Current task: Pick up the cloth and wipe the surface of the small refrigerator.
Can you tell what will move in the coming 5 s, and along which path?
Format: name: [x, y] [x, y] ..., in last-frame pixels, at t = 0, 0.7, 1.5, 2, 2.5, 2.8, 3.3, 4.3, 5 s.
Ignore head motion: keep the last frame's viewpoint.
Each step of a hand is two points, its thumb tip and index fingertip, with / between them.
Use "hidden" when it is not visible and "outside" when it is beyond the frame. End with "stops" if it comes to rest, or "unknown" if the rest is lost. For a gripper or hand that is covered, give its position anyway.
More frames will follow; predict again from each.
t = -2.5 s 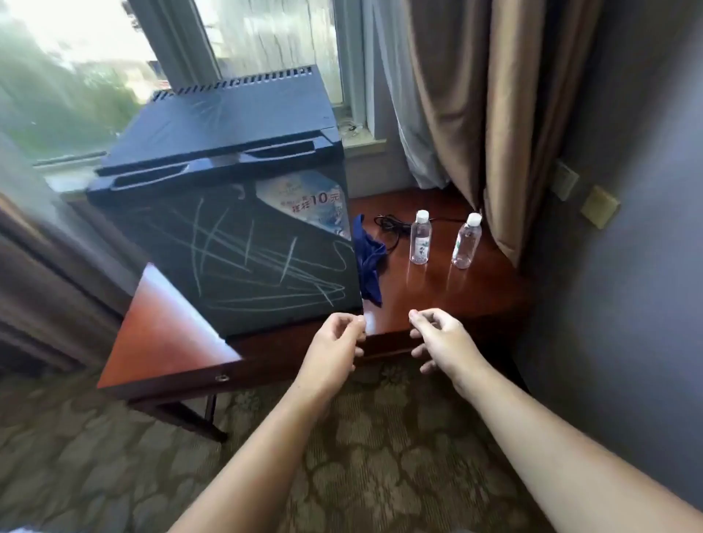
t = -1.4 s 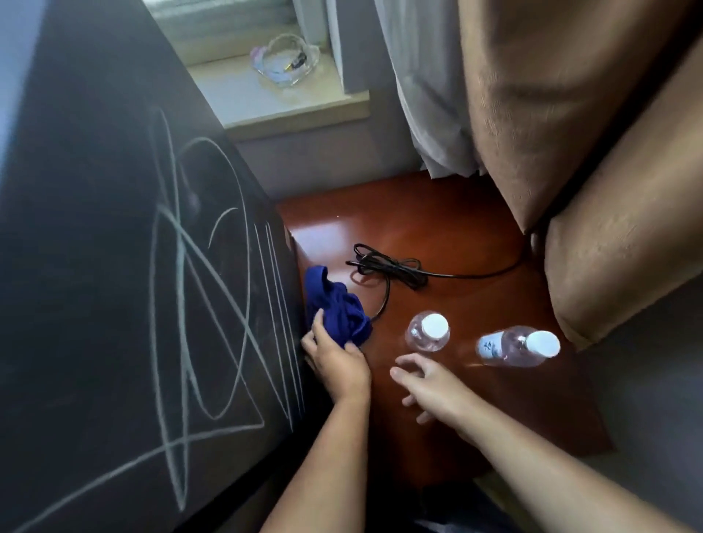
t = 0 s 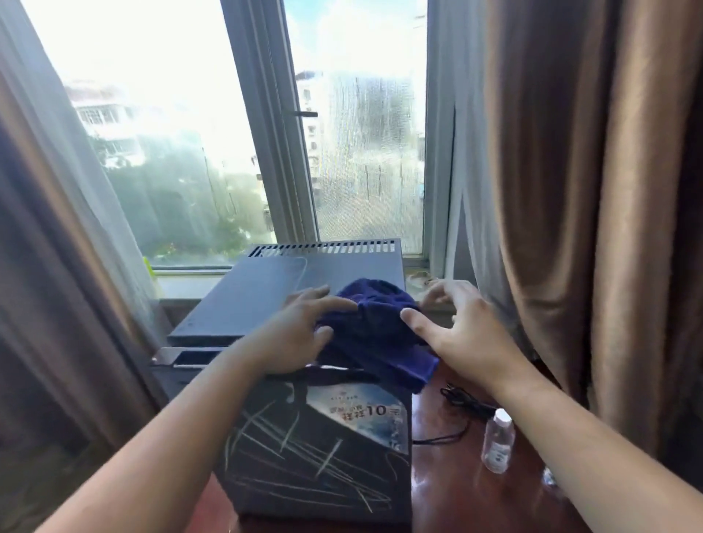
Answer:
blue cloth: [377, 327] [358, 286] [355, 255] [249, 303] [192, 294] [237, 268] [351, 273] [212, 302] [371, 283]
left hand: [338, 328]/[361, 307] [332, 283]/[357, 268] [340, 263]/[361, 249] [248, 326]/[276, 306] [183, 302]/[202, 283] [226, 268]/[244, 255] [344, 286]/[364, 254] [197, 317]/[216, 290] [347, 291]/[369, 262]
right hand: [397, 313]/[411, 288] [352, 285]/[360, 249] [353, 270]/[347, 244] [269, 335]/[272, 290] [198, 304]/[202, 272] [235, 271]/[236, 257] [352, 279]/[346, 267] [218, 318]/[228, 285] [368, 291]/[359, 273]

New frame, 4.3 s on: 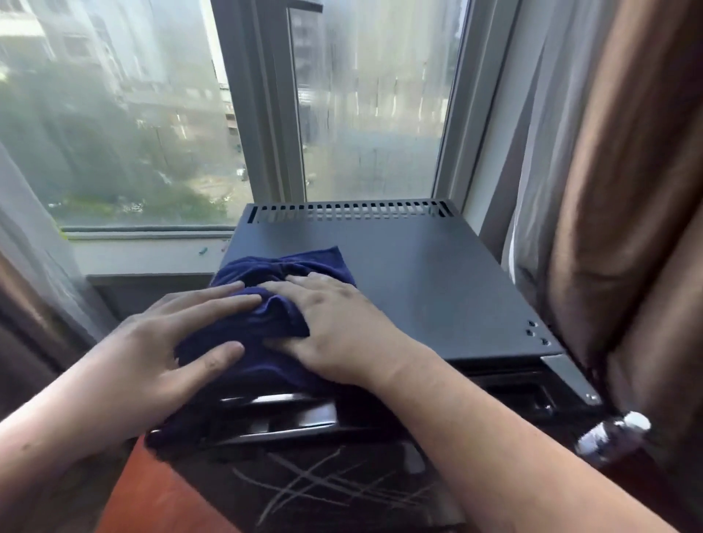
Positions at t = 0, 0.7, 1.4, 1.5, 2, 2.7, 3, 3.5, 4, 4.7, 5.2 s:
blue cloth: [267, 319] [479, 269] [366, 205] [320, 208] [280, 239] [303, 370] [277, 385] [295, 393] [538, 395] outside outside
left hand: [242, 348]/[263, 294] [440, 278]/[466, 235] [332, 205]/[356, 181] [284, 210]/[305, 188] [231, 244]/[269, 223] [246, 374]/[298, 337] [211, 393]/[271, 365] [235, 408]/[297, 372] [488, 393]/[553, 356] outside outside/[197, 516]
right hand: [260, 335]/[259, 275] [475, 278]/[453, 251] [354, 203]/[352, 196] [305, 206]/[304, 194] [274, 246]/[271, 223] [297, 388]/[287, 325] [269, 415]/[276, 340] [303, 427]/[314, 354] [561, 412]/[527, 343] outside outside/[295, 518]

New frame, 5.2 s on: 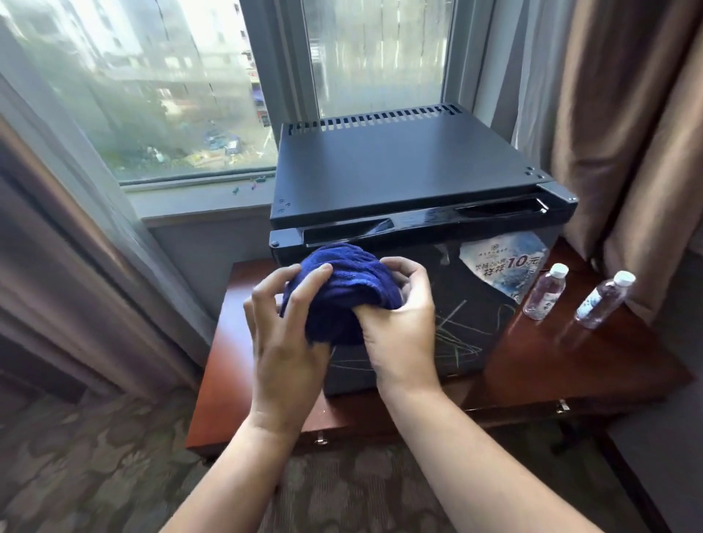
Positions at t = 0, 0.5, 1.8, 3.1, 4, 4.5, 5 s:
blue cloth: [341, 291] [383, 288] [488, 339] [360, 395] [378, 306] [362, 281] [372, 269]
left hand: [316, 324]/[315, 270] [349, 298]/[363, 259] [468, 344]/[447, 338] [354, 402]/[352, 401] [368, 308]/[356, 307] [349, 284]/[342, 281] [359, 271]/[344, 267]
right hand: [343, 297]/[376, 264] [388, 304]/[380, 290] [500, 336]/[496, 325] [376, 395]/[375, 387] [393, 314]/[394, 301] [382, 286]/[380, 285] [391, 271]/[388, 274]

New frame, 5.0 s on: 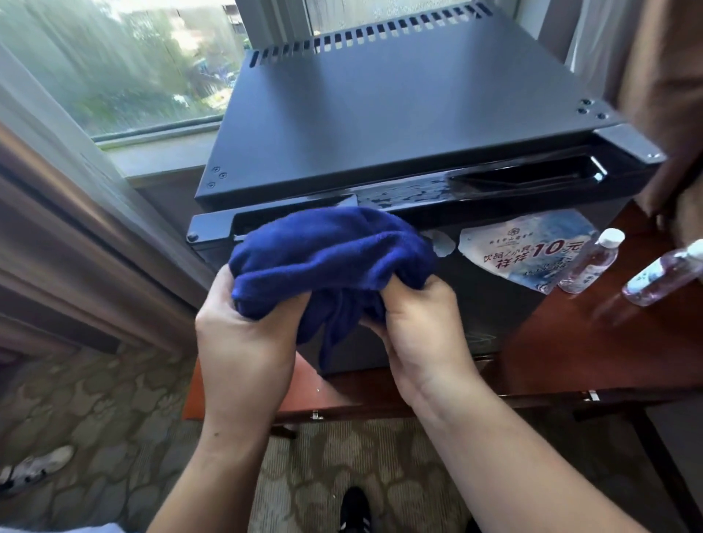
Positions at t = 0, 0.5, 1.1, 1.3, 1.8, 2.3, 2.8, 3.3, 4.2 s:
blue cloth: [332, 267] [378, 354] [439, 361] [499, 348] [434, 351] [402, 350] [522, 355] [339, 377] [322, 372]
left hand: [307, 275]/[289, 268] [367, 368]/[353, 353] [422, 363]/[422, 354] [479, 353]/[477, 343] [404, 360]/[407, 347] [381, 357]/[384, 347] [493, 359]/[492, 355] [316, 384]/[319, 371] [309, 379]/[317, 375]
right hand: [361, 267]/[360, 270] [401, 360]/[400, 347] [464, 360]/[466, 354] [524, 343]/[531, 336] [452, 353]/[458, 334] [436, 358]/[437, 343] [536, 364]/[537, 345] [360, 382]/[361, 371] [332, 365]/[334, 350]

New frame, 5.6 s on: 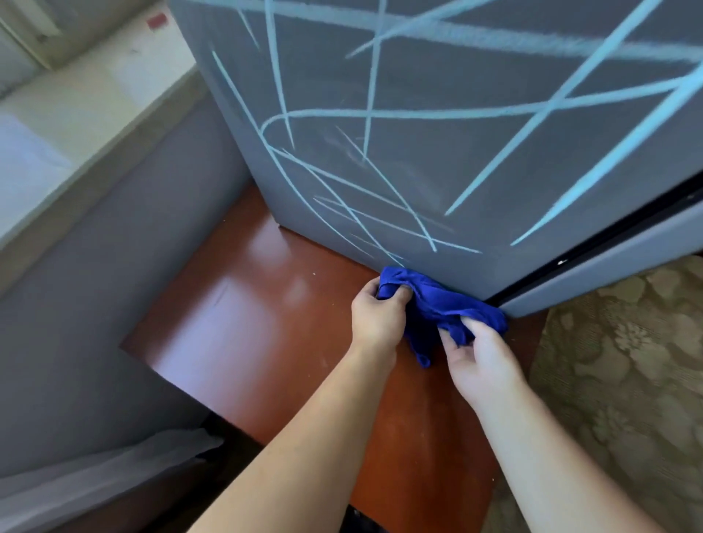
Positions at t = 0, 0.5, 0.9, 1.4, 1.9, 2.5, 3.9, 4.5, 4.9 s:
blue cloth: [437, 310] outside hidden outside outside outside [474, 92] [397, 127] [177, 89]
left hand: [405, 294]/[403, 284] outside unknown
right hand: [459, 318]/[458, 313] outside unknown

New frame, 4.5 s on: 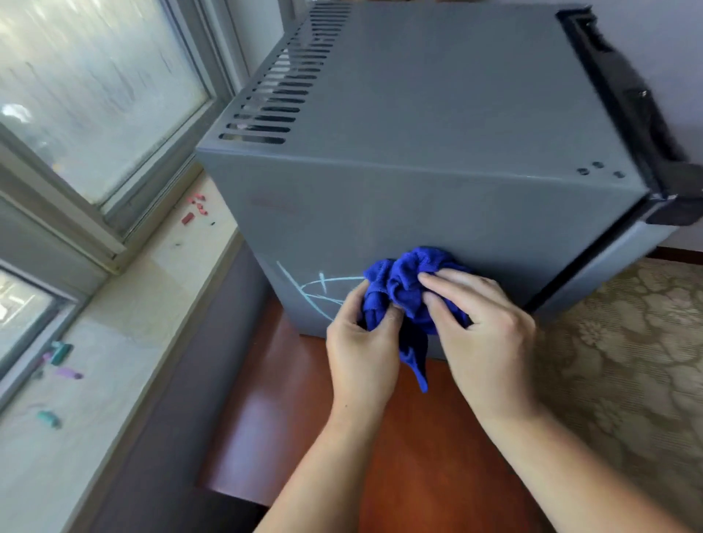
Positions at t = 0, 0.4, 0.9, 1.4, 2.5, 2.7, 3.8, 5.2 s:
blue cloth: [409, 297] [253, 284] [399, 318] [486, 339] [446, 369] [463, 372] [465, 334] [556, 294]
left hand: [386, 306]/[384, 281] [253, 296]/[251, 281] [390, 324]/[388, 314] [466, 344]/[460, 327] [436, 376]/[431, 359] [453, 378]/[449, 363] [457, 336]/[449, 315] [527, 309]/[541, 274]
right hand: [426, 288]/[422, 271] [280, 290]/[266, 268] [437, 345]/[428, 307] [486, 371]/[492, 324] [454, 396]/[454, 356] [464, 393]/[471, 357] [485, 360]/[493, 313] [615, 331]/[597, 266]

